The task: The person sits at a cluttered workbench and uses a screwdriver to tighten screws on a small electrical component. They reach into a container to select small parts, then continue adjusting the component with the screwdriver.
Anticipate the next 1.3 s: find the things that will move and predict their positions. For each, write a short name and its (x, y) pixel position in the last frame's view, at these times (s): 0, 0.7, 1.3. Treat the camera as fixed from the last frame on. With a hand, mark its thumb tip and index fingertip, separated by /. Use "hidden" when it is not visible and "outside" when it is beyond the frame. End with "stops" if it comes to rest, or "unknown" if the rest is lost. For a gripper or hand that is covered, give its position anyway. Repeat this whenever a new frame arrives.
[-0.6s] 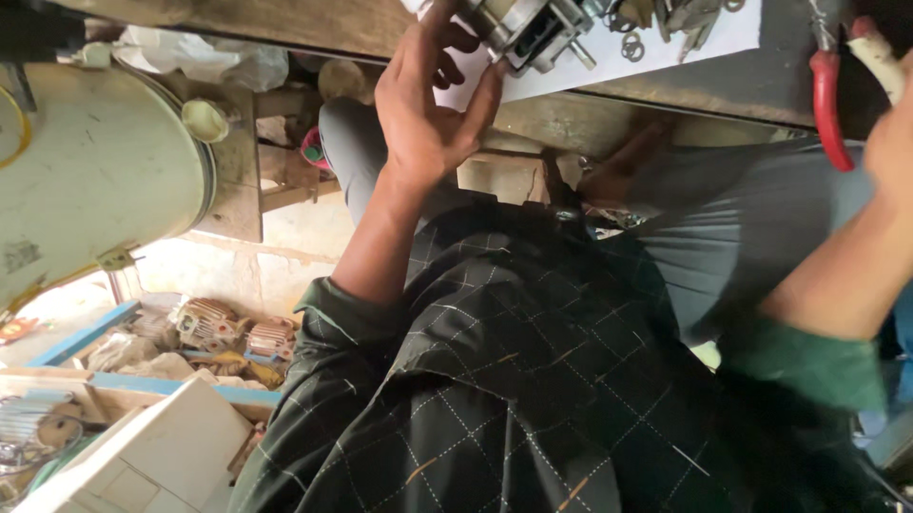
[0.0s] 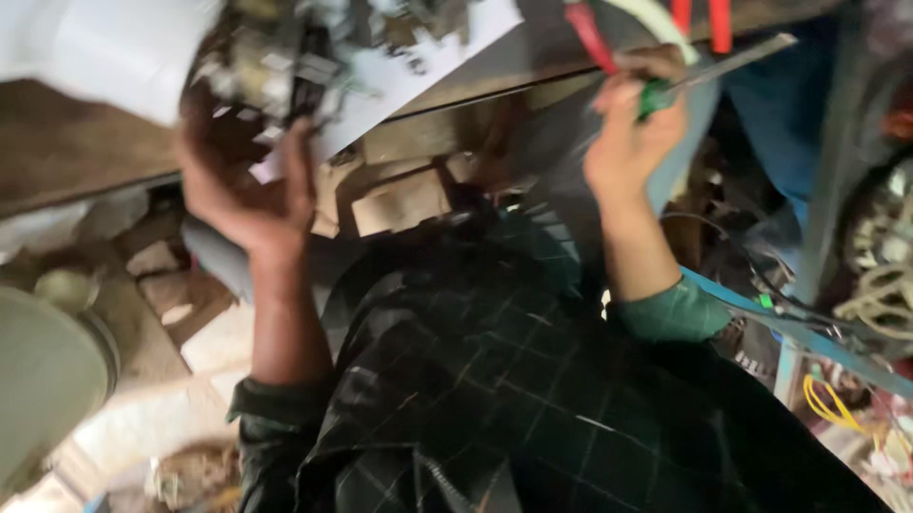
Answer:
green-handled screwdriver: (685, 81) outside outside
left hand: (294, 116)/(188, 82) (297, 127)/(215, 98) (297, 134)/(214, 101)
right hand: (633, 86)/(637, 63) outside outside

